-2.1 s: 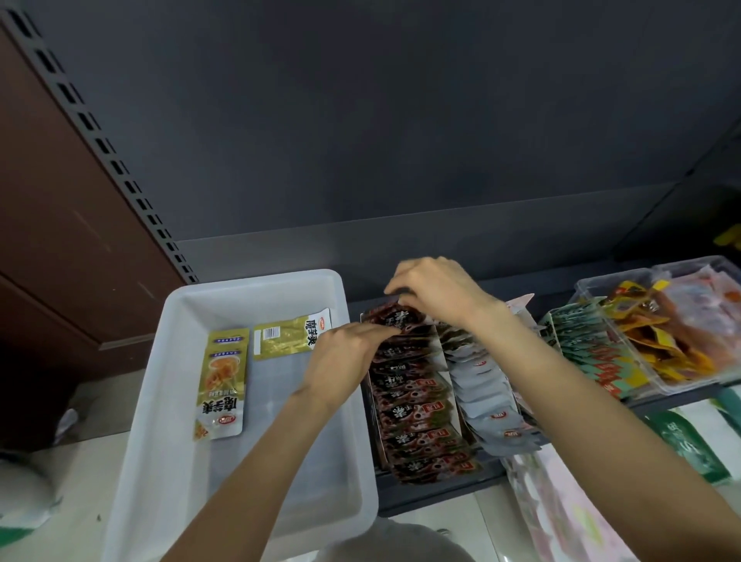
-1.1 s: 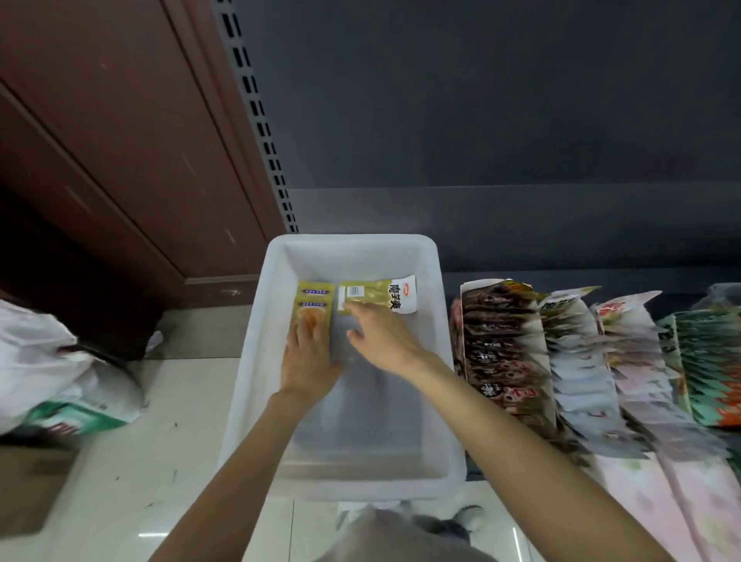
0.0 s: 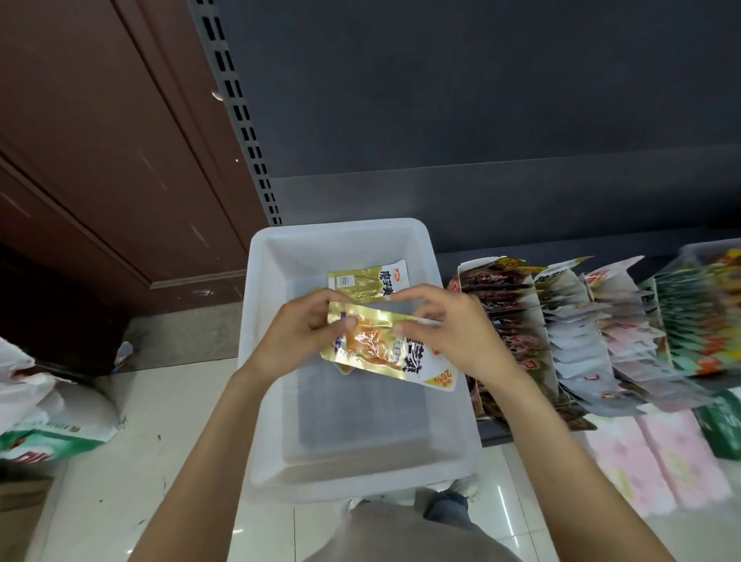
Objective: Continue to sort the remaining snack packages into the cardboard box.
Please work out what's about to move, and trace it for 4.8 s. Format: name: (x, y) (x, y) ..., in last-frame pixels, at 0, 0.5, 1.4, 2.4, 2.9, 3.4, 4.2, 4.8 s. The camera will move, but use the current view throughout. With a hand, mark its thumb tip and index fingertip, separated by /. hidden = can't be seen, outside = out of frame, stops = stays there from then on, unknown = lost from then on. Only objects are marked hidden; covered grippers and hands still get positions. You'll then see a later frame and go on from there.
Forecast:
gold and white snack packet: (390, 346) (690, 319) (604, 280) hidden hidden hidden hidden hidden
gold and white snack packet: (368, 282) (368, 282) (368, 282) (362, 285) (354, 282) (576, 294) (691, 233) (577, 272)
gold and white snack packet: (338, 362) (338, 362) (338, 362) (335, 329) (332, 339) (319, 336) stops
left hand: (355, 322)/(354, 308) (560, 287)/(560, 269) (536, 321)/(596, 292) (360, 341)/(335, 314) (339, 328)/(324, 305) (540, 279)/(531, 265) (532, 317)/(564, 299) (526, 316)/(571, 300)
right hand: (390, 328)/(388, 298) (725, 337)/(725, 310) (586, 256)/(566, 261) (377, 296)/(363, 279) (374, 280)/(367, 269) (578, 311)/(576, 274) (736, 215)/(722, 203) (580, 251)/(565, 256)

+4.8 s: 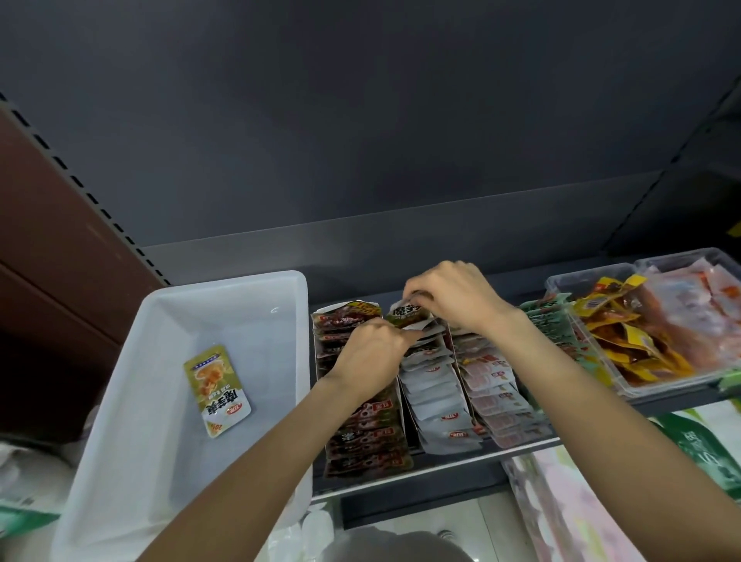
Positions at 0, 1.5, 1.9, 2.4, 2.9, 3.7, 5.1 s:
gold and white snack packet: (218, 390) (230, 383) (241, 380) (317, 361) (554, 298) (408, 305) (408, 310)
left hand: (373, 356)/(416, 337) (212, 395)/(212, 370) (199, 392)/(211, 329) (283, 367)/(285, 352) (416, 321)/(412, 296) (396, 351)/(419, 329) (513, 313)/(525, 285)
right hand: (411, 291)/(402, 297) (223, 410)/(250, 363) (243, 384)/(248, 374) (324, 354)/(316, 340) (589, 289)/(589, 279) (413, 291)/(411, 302) (611, 359)/(601, 327)

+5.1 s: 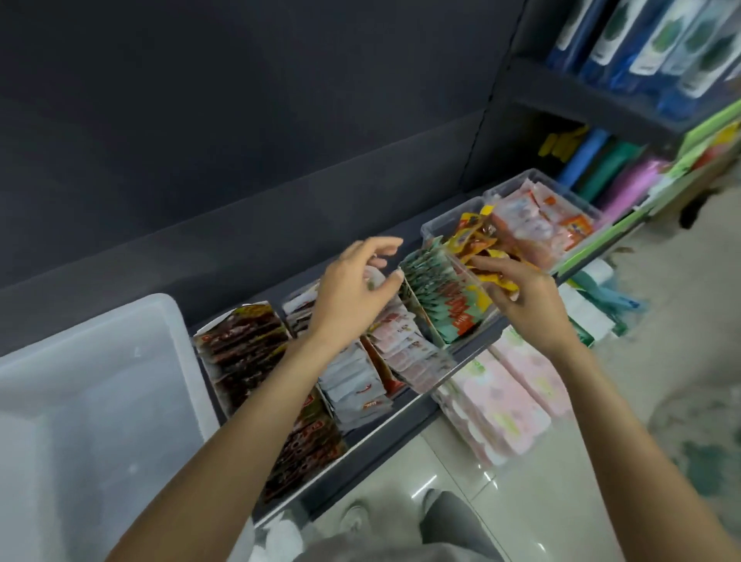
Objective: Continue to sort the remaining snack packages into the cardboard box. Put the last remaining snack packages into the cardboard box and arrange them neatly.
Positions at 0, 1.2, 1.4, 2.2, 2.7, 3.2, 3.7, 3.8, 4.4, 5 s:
left hand: (400, 271)/(402, 241) (455, 314)/(438, 267) (453, 303)/(442, 268) (476, 320)/(459, 287) (452, 318)/(471, 298) (458, 317)/(437, 293) (452, 343)/(434, 301) (448, 336)/(439, 304) (449, 300)/(448, 281) (441, 327)/(437, 328)
right hand: (486, 284)/(473, 259) (423, 247)/(412, 243) (423, 249)/(411, 244) (447, 272)/(427, 244) (448, 270)/(428, 245) (457, 288)/(425, 253) (453, 283)/(423, 251) (454, 284)/(424, 251) (450, 295)/(422, 252) (451, 295)/(423, 254)

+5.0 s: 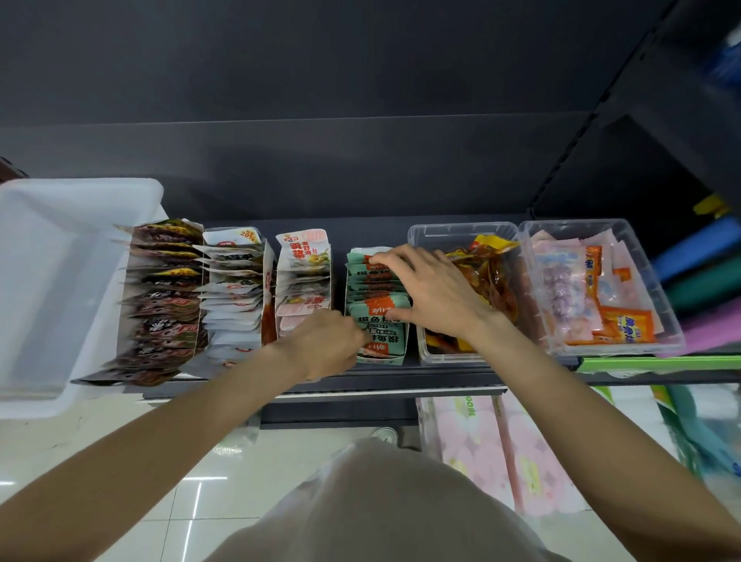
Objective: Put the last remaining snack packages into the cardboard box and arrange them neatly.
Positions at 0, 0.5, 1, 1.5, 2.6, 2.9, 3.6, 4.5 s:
left hand: (358, 339)/(364, 338) (363, 329)/(359, 332) (358, 334)/(359, 337) (347, 325)/(342, 329) (350, 329)/(349, 305) (357, 340)/(346, 311) (358, 326)/(362, 293) (345, 300)/(345, 286)
right hand: (384, 314)/(374, 254) (386, 313)/(374, 256) (385, 314)/(375, 255) (382, 298)/(373, 241) (397, 331)/(407, 323) (396, 344)/(404, 295) (376, 337)/(404, 289) (367, 367)/(403, 301)

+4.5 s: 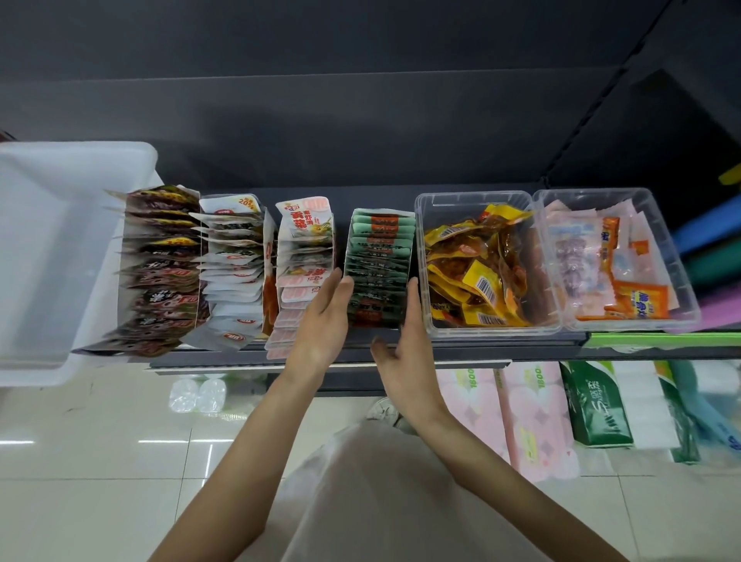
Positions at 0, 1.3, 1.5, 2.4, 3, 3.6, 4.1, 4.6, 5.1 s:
left hand: (349, 271)/(349, 258) (359, 310)/(342, 252) (363, 299)/(345, 253) (363, 264)/(361, 253) (350, 254)/(353, 249) (366, 277)/(369, 238) (366, 297)/(368, 236) (361, 253)/(357, 235) (358, 232)/(346, 212)
right hand: (371, 340)/(409, 274) (371, 262)/(373, 253) (375, 251)/(371, 242) (378, 267)/(365, 229) (377, 257)/(365, 224) (389, 267)/(389, 227) (407, 298)/(423, 231) (374, 285)/(405, 243) (368, 290)/(408, 233)

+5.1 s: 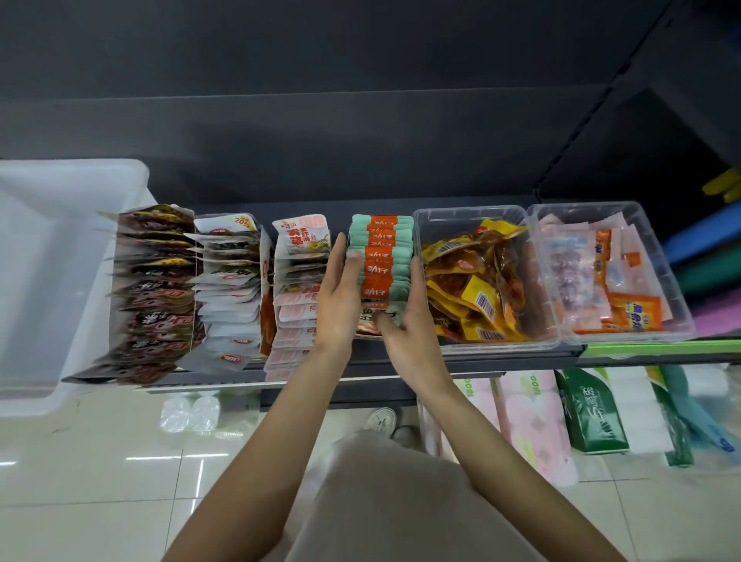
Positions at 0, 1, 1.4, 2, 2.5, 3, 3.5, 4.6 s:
left hand: (356, 250)/(344, 230) (379, 257)/(347, 219) (404, 325)/(351, 233) (404, 304)/(350, 229) (357, 227)/(341, 207) (380, 293)/(358, 225) (370, 265)/(338, 234) (361, 239)/(338, 213)
right hand: (367, 308)/(406, 250) (386, 216)/(381, 206) (365, 223)/(379, 234) (376, 217)/(370, 209) (386, 230)/(406, 193) (393, 293)/(388, 248) (380, 296)/(395, 237) (373, 227)/(368, 190)

